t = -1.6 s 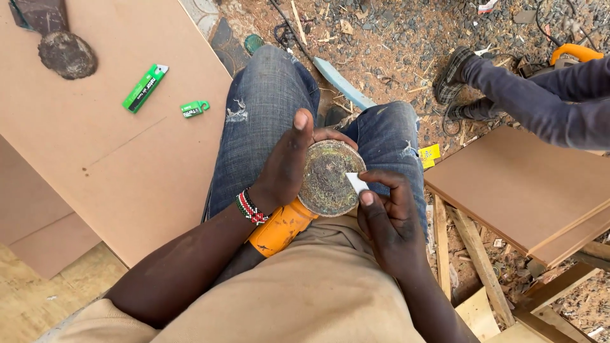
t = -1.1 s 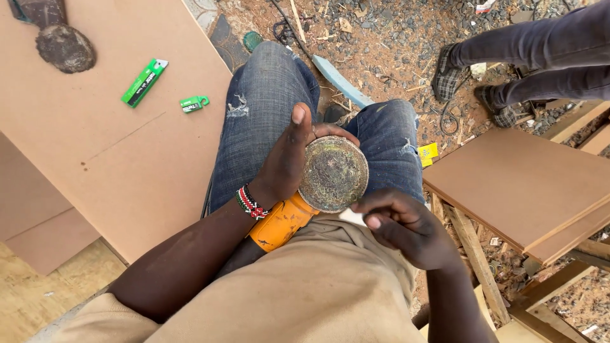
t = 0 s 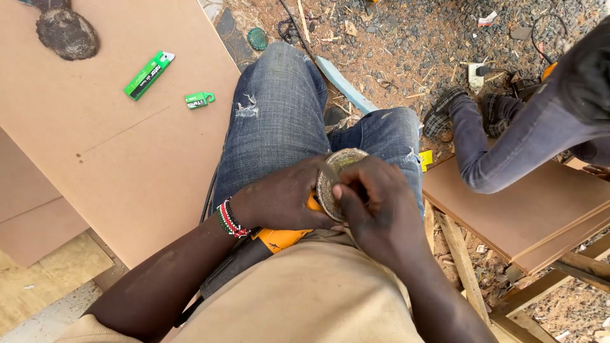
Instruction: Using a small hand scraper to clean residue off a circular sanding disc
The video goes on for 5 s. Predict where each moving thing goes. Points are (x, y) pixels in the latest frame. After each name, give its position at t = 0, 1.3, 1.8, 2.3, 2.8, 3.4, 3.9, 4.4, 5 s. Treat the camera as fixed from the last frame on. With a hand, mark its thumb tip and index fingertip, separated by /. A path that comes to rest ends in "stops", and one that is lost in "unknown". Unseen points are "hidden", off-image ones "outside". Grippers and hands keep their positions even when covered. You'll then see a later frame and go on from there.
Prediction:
orange angle grinder with sanding disc: (295, 234) (298, 243) (299, 230) (297, 228) (299, 228) (298, 216) (299, 216) (297, 210) (302, 217)
small metal scraper blade: (330, 175) (379, 149) (369, 151) (359, 157) (374, 140) (382, 144) (380, 139) (380, 138) (394, 138)
left hand: (344, 229)/(353, 191) (351, 217)/(356, 182) (346, 214)/(353, 176) (346, 208)/(347, 181) (349, 214)/(362, 167) (367, 192)/(371, 162) (364, 139)/(343, 153) (291, 81)/(309, 56) (370, 213)/(373, 157)
right hand: (344, 186)/(343, 188) (381, 162)/(385, 168) (377, 166)/(377, 169) (357, 174)/(356, 176) (380, 158)/(379, 166) (380, 156)/(378, 165) (383, 152)/(380, 159) (382, 155)/(381, 157) (395, 153)/(392, 156)

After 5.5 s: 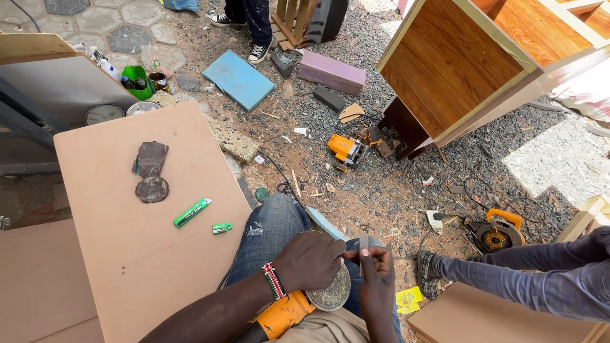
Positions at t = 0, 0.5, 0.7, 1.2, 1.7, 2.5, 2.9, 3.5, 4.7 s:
orange angle grinder with sanding disc: (292, 308) (291, 306) (291, 309) (290, 309) (273, 317) (270, 312) (264, 326) stops
small metal scraper blade: (363, 242) (371, 236) (361, 245) (362, 246) (329, 242) (351, 252) (321, 263) (325, 265) (311, 281)
left hand: (341, 261)/(332, 258) (326, 256)/(329, 249) (322, 264)/(333, 249) (322, 254)/(329, 251) (294, 248)/(306, 247) (287, 279)/(304, 248) (308, 310)/(313, 247) (315, 312)/(322, 263) (310, 310)/(317, 253)
right hand: (364, 252)/(364, 254) (372, 246)/(373, 249) (364, 254)/(364, 257) (365, 255)/(363, 259) (334, 253)/(335, 256) (353, 263)/(353, 264) (327, 270)/(327, 264) (329, 276)/(328, 267) (324, 276)/(310, 262)

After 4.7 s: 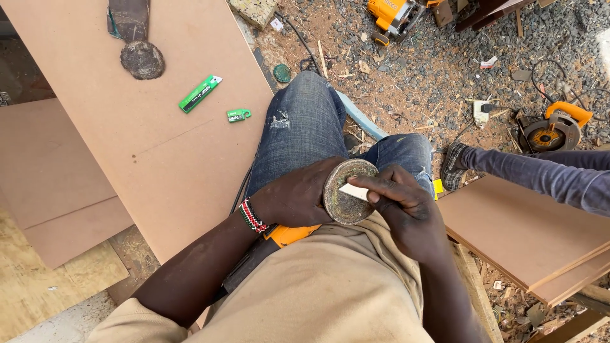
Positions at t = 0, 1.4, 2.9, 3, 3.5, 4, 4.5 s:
orange angle grinder with sanding disc: (300, 230) (311, 217) (301, 214) stops
small metal scraper blade: (355, 191) (353, 200) (381, 161) (400, 156) (341, 104) (350, 102) (354, 97)
left hand: (349, 221)/(360, 156) (346, 230)/(355, 151) (323, 179)/(330, 176) (318, 181)/(330, 176) (312, 188)/(330, 177) (315, 180)/(333, 166) (311, 169)/(329, 167)
right hand: (371, 187)/(355, 170) (365, 208)/(365, 213) (391, 177)/(384, 170) (406, 171)/(398, 163) (352, 114)/(346, 113) (357, 116)/(351, 115) (361, 110)/(356, 106)

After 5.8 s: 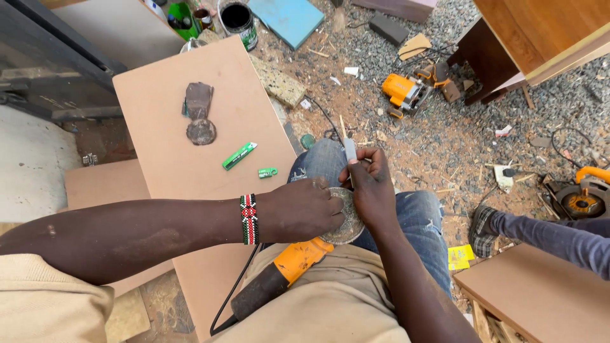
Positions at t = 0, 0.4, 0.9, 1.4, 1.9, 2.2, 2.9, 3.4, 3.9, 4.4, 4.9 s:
small metal scraper blade: (350, 151) (352, 154) (357, 160) (361, 161) (359, 164) (374, 168) (361, 221) (341, 230) (337, 226) (339, 233) (339, 228)
left hand: (326, 217)/(329, 219) (312, 222)/(325, 224) (316, 224)/(331, 220) (323, 224)/(336, 211) (319, 169)/(318, 171) (303, 167)/(291, 175) (331, 213)/(342, 197) (323, 215)/(339, 197) (321, 211)/(341, 197) (319, 211)/(340, 196) (318, 204)/(337, 187)
right hand: (355, 163)/(354, 158) (358, 165)/(356, 159) (363, 172)/(360, 167) (364, 174)/(364, 171) (362, 176)/(363, 171) (376, 181)/(379, 176) (366, 236)/(365, 231) (344, 239)/(341, 220) (343, 236)/(341, 220) (344, 238)/(339, 226) (347, 233)/(350, 219)

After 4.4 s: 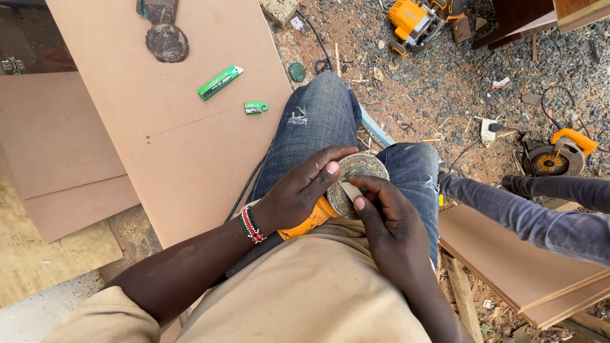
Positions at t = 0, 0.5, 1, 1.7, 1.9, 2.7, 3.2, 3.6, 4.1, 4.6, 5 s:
small metal scraper blade: (352, 191) (353, 186) (349, 186) (350, 192) (352, 194) (359, 184) (354, 179) (355, 175) (353, 178) (355, 181) (356, 185)
left hand: (334, 167)/(356, 149) (334, 159)/(356, 138) (332, 156)/(355, 136) (335, 159)/(356, 137) (338, 161)/(359, 139) (336, 158)/(361, 141) (337, 158)/(362, 143) (360, 221)/(366, 146) (362, 228)/(368, 147) (363, 230)/(366, 152) (360, 230)/(366, 153)
right hand: (359, 199)/(351, 183) (362, 194)/(366, 177) (361, 192)/(361, 179) (360, 199)/(357, 187) (363, 198)/(357, 188) (372, 190)/(365, 177) (362, 181)/(359, 168) (364, 171)/(366, 169) (360, 169)/(359, 173) (355, 173)/(362, 180) (369, 177)/(358, 180)

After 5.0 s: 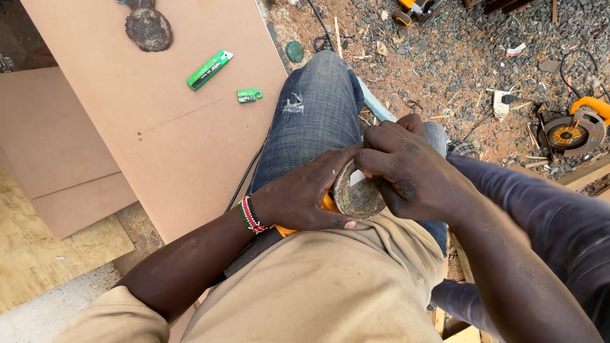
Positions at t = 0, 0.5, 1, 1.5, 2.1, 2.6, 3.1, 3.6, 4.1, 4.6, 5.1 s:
orange angle grinder with sanding disc: (321, 209) (320, 206) (320, 206) (318, 206) (317, 206) (306, 211) (304, 205) (303, 205) (308, 203) (313, 206) (313, 206)
small metal scraper blade: (357, 177) (354, 168) (354, 173) (351, 177) (355, 166) (387, 136) (401, 96) (390, 92) (389, 97) (407, 112) (351, 74)
left hand: (362, 227)/(367, 142) (355, 225)/(368, 144) (352, 224)/(368, 147) (351, 223)/(367, 149) (349, 220)/(360, 139) (336, 173)/(340, 167) (325, 168)/(335, 169) (326, 174)/(349, 162) (334, 107)/(333, 101) (83, 78)/(68, 111) (136, 92)/(129, 89)
right hand: (370, 168)/(359, 172) (378, 162)/(368, 170) (381, 169)/(367, 174) (371, 167)/(367, 179) (385, 162)/(364, 165) (400, 139)/(398, 139) (416, 116)/(407, 114) (413, 98)/(401, 93) (417, 99)/(405, 94) (432, 103)/(424, 99) (359, 90)/(361, 80)

